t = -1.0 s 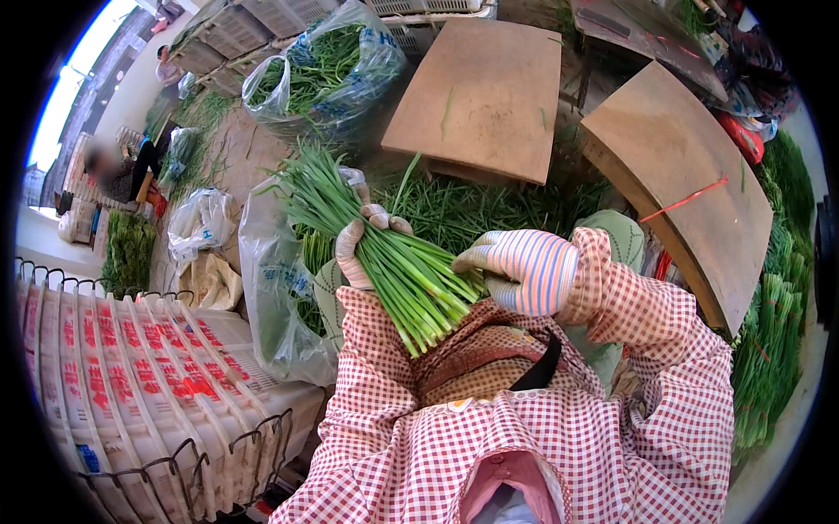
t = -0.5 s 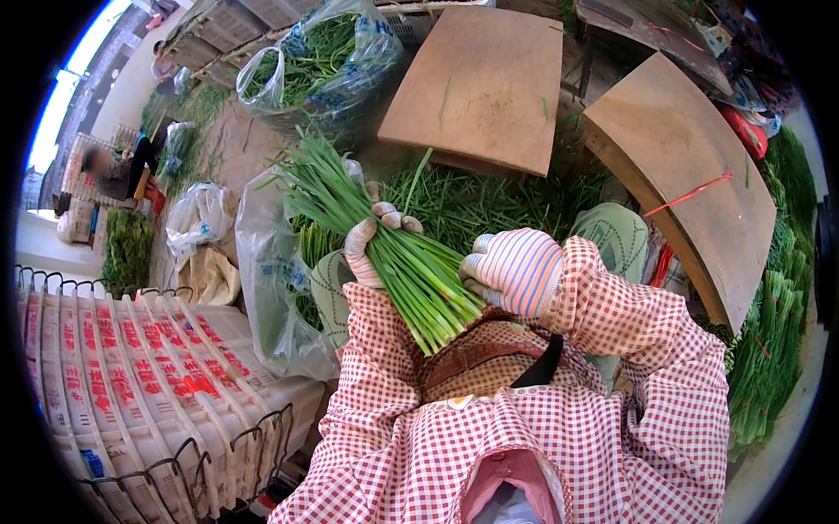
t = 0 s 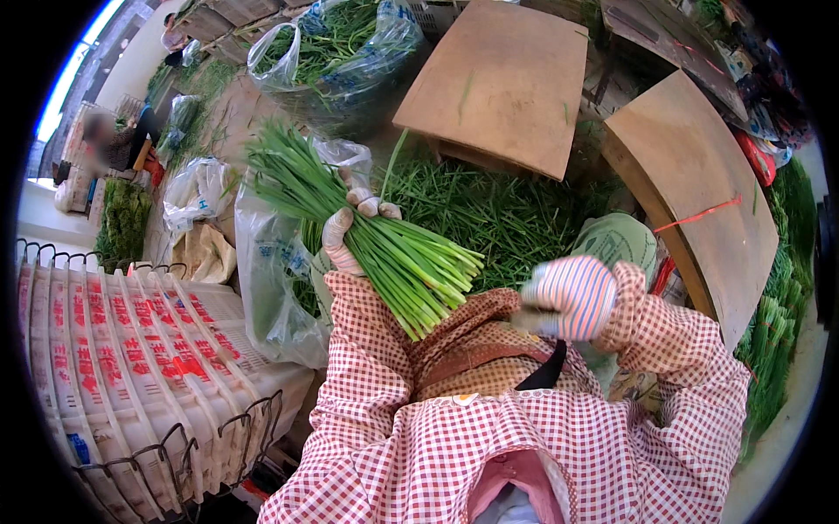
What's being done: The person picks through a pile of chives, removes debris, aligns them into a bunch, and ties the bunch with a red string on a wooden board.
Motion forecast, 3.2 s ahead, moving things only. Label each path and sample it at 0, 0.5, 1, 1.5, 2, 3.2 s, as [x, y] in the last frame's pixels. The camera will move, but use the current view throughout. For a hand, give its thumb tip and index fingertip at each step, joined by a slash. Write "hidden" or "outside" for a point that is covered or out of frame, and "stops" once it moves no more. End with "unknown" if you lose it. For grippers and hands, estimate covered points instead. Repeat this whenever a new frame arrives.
bunch of green chives: [359, 224] [378, 223] [366, 219] [395, 171] [485, 68] [505, 208]
left hand: [349, 214]/[346, 171] [369, 201]/[374, 172] [355, 201]/[359, 161] [424, 176]/[424, 161] [482, 78]/[495, 64] [524, 222]/[537, 201]
right hand: [524, 329]/[525, 306] [489, 285]/[477, 261] [513, 273]/[514, 239] [463, 287]/[482, 206] [526, 173]/[528, 124] [606, 303]/[599, 236]

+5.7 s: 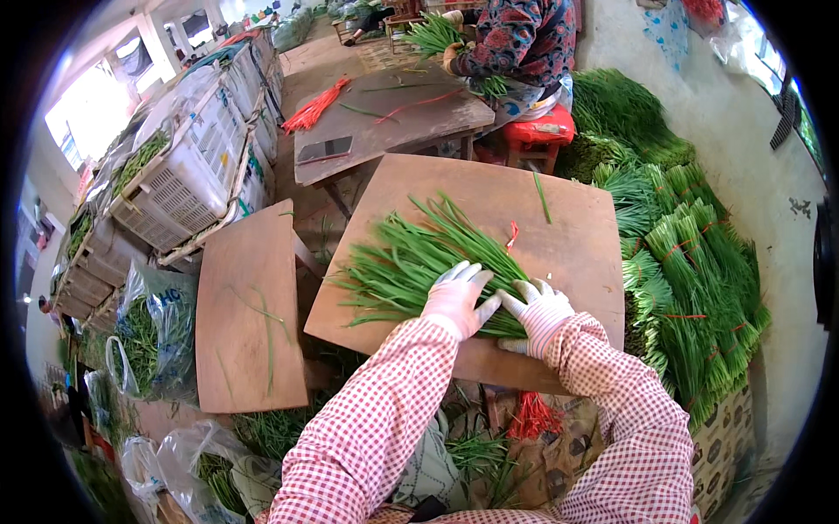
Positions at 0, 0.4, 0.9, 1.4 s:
left hand: [495, 298]/[490, 272] [481, 285]/[480, 280] [475, 260]/[469, 255] [482, 267]/[481, 258]
right hand: [509, 345]/[506, 291] [509, 338]/[511, 284] [508, 336]/[525, 272] [507, 337]/[526, 271]

